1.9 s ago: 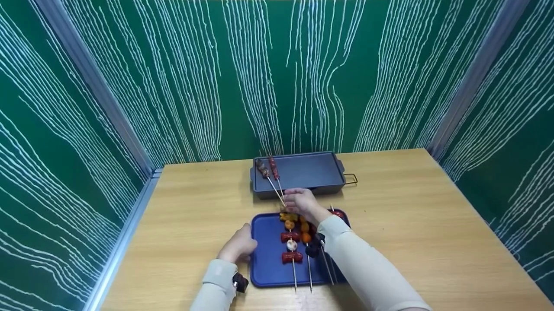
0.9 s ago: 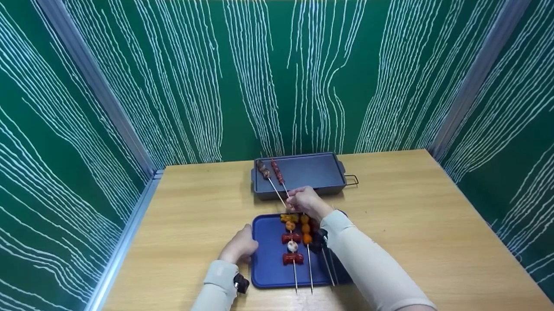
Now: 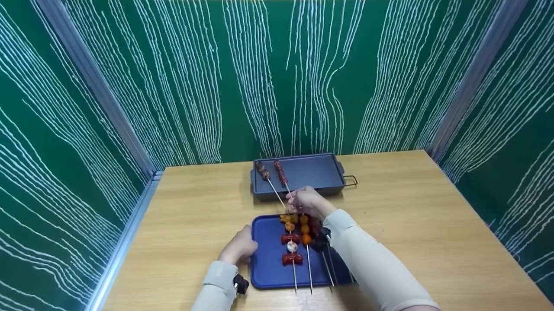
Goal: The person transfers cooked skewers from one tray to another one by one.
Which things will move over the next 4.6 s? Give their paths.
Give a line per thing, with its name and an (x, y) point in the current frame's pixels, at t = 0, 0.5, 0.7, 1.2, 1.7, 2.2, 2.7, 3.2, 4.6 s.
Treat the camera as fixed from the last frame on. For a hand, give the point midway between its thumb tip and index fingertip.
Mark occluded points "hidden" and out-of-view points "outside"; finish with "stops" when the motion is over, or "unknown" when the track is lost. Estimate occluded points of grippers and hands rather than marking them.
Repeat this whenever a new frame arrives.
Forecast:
thin reddish meat skewer: (284, 180) (287, 177) (288, 176) (288, 175) (289, 174) (290, 173) (291, 174) (291, 176) (284, 200)
right hand: (301, 200) (301, 197) (302, 196) (302, 196) (303, 196) (304, 197) (304, 200) (305, 203) (301, 230)

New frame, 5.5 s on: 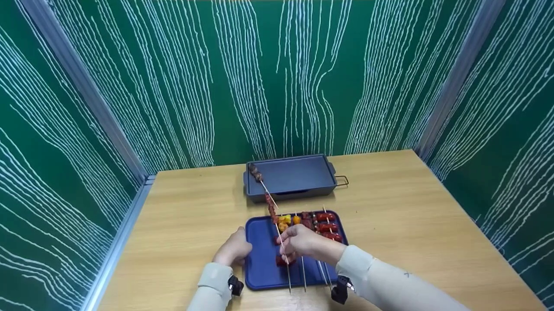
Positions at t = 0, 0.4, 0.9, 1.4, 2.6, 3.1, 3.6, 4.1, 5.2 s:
thin reddish meat skewer: (275, 220) (273, 230) (272, 238) (271, 243) (271, 246) stops
right hand: (291, 247) (290, 255) (287, 264) (284, 269) (285, 274) (285, 275) (284, 258) (282, 233) (279, 202)

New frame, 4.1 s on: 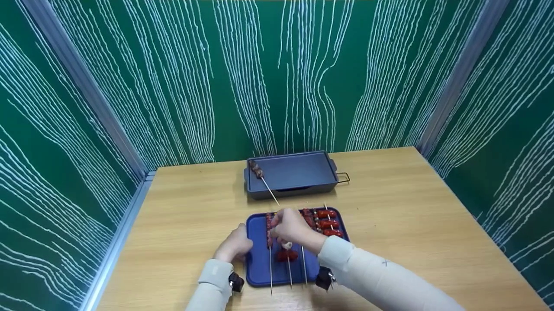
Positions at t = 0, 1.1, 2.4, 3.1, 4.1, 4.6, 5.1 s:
right hand: (283, 230) (280, 199) (286, 194) (281, 195) (277, 203) (280, 201) (283, 199)

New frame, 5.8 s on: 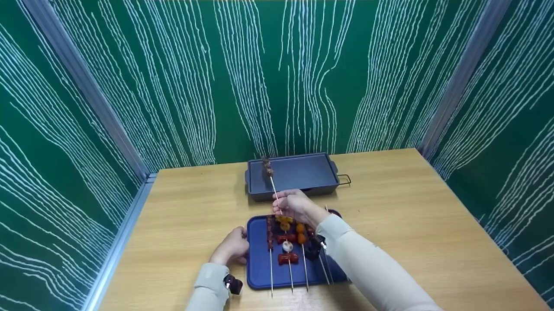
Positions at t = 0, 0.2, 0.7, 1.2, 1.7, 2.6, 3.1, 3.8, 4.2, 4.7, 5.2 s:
chunky brown meat skewer: (270, 175) (272, 173) (273, 173) (274, 174) (275, 178) (275, 189) (273, 198) (266, 210) (264, 220) (264, 229) (264, 235)
right hand: (286, 200) (287, 200) (288, 201) (290, 203) (291, 209) (293, 221) (291, 229) (284, 242) (283, 254) (280, 263) (277, 269)

